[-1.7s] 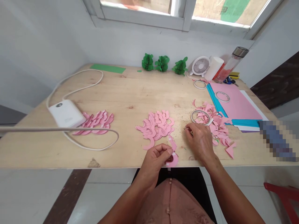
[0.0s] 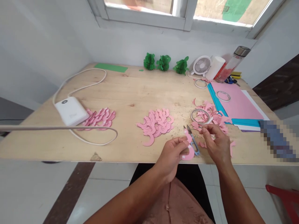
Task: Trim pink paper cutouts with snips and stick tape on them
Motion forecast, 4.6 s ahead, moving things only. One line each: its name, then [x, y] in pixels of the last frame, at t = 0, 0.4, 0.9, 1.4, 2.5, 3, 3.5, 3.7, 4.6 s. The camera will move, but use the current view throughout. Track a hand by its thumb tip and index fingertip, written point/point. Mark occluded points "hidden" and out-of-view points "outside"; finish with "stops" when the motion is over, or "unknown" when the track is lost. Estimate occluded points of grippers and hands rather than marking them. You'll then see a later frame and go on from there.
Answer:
blue-handled thread snips: [193, 140] [197, 132] stops
curved pink paper cutout: [190, 148] [189, 140] [179, 139] [180, 140] [174, 137] [175, 135] [174, 134] stops
left hand: [193, 141]/[188, 148] [191, 134]/[189, 138] [178, 134]/[178, 137] [179, 135]/[179, 136] [178, 140]/[179, 141] [178, 140]/[175, 141] [178, 140]/[174, 144] [176, 139]/[173, 142] [177, 139]/[175, 140]
right hand: [204, 129]/[202, 130] [207, 135]/[205, 136] [189, 141]/[189, 135] [184, 141]/[187, 133] [180, 142]/[185, 135] [179, 141]/[184, 134] [179, 142]/[184, 135] [180, 141]/[182, 136] [179, 141]/[178, 140]

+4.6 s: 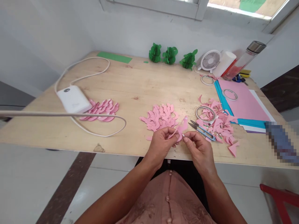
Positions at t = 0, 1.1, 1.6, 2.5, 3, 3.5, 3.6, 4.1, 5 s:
curved pink paper cutout: [181, 129] [180, 131] [178, 134] [178, 133] [178, 134] [176, 133] [174, 133] [181, 131] [181, 134]
left hand: [183, 136]/[180, 137] [184, 137]/[180, 139] [182, 137]/[179, 139] [180, 139]/[179, 140] [177, 138]/[177, 139] [176, 138]/[175, 139] [177, 137]/[175, 138] [183, 137]/[179, 141] [178, 139]/[176, 140]

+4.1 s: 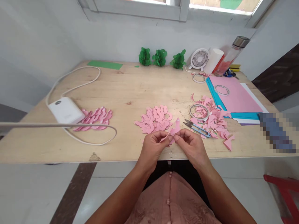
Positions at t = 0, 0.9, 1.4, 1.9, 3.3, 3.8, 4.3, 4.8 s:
curved pink paper cutout: [174, 131] [174, 134] [169, 134] [111, 124] [106, 119] stops
curved pink paper cutout: [146, 134] [146, 134] [146, 134] [146, 134] [145, 137] [153, 140] [168, 143] [171, 139]
left hand: [176, 137]/[173, 141] [172, 139]/[170, 141] [163, 140]/[165, 138] [102, 129]/[105, 128] [141, 145]/[144, 146] [150, 151]/[152, 153] [168, 140]/[167, 139] [173, 131]/[170, 136]
right hand: [175, 136]/[175, 140] [179, 133]/[177, 140] [170, 135]/[169, 139] [171, 139]/[170, 139] [169, 145]/[167, 145] [169, 142]/[166, 142] [170, 145]/[168, 150] [198, 131]/[195, 130]

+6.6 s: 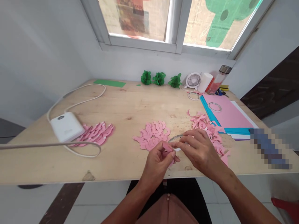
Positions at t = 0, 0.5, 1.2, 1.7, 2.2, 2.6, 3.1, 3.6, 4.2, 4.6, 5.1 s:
blue-handled thread snips: [193, 144] [193, 144] [193, 144] [193, 144] [193, 144] [193, 144] [193, 144] [193, 143] [193, 144] [203, 147] [182, 159]
curved pink paper cutout: [169, 151] [165, 157] [162, 159] [164, 170] [156, 170] [155, 168] [157, 169] [152, 166] [153, 166] [154, 165] [158, 161]
white tape roll: [178, 143] [177, 141] [173, 142] [176, 150] [173, 156] [176, 162] [170, 168] [167, 166] [168, 166] [169, 165] [169, 163]
left hand: [178, 151]/[172, 154] [172, 150]/[167, 151] [168, 150]/[164, 153] [170, 161]/[165, 164] [164, 159]/[161, 165] [162, 156]/[163, 156] [171, 162]/[171, 156] [167, 161]/[164, 155] [168, 161]/[166, 155] [170, 160]/[168, 154] [173, 163]/[175, 158]
right hand: [184, 146]/[174, 146] [197, 137]/[195, 129] [210, 137]/[207, 136] [182, 150]/[179, 142] [184, 151]/[181, 148] [184, 151]/[180, 148] [177, 156]/[174, 153] [195, 146]/[194, 143] [196, 145]/[197, 147] [200, 145]/[200, 144] [185, 161]/[177, 166]

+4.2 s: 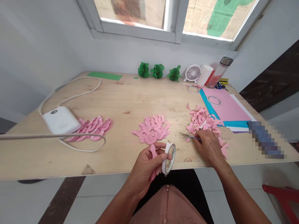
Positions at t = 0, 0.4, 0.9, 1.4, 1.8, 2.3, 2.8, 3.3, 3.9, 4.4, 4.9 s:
blue-handled thread snips: [192, 137] [203, 139] [182, 152] [182, 153] [180, 153] [180, 152] [179, 151] [179, 152] [179, 153] stops
curved pink paper cutout: [153, 158] [154, 157] [158, 153] [159, 153] [161, 154] [163, 153] stops
white tape roll: [169, 158] [169, 157] [170, 155] [172, 153] [173, 153] [174, 152] [174, 151] stops
left hand: [168, 153]/[166, 148] [170, 152]/[168, 146] [174, 155]/[175, 150] [175, 156]/[176, 153] [175, 157]/[177, 153] [176, 157]/[177, 151] [175, 157]/[177, 152] [174, 157]/[178, 153] [176, 159]/[179, 153] stops
right hand: [195, 138]/[197, 140] [200, 137]/[201, 136] [186, 152]/[177, 158] [183, 154]/[180, 163] [182, 154]/[180, 165] [182, 154]/[180, 164] [182, 153]/[180, 163] [181, 155]/[178, 161] stops

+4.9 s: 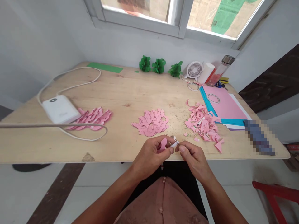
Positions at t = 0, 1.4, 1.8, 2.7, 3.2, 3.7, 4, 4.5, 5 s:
blue-handled thread snips: [178, 144] [182, 145] [179, 146] [179, 146] [180, 146] [184, 144] [186, 145] [187, 146] [190, 148]
right hand: [179, 146]/[175, 154] [178, 147]/[176, 151] [176, 149]/[175, 153] [177, 148]/[174, 154] [177, 148]/[175, 153] [179, 147]/[176, 150] [176, 146]/[177, 148] [176, 145]/[178, 149] [179, 148]/[180, 152]

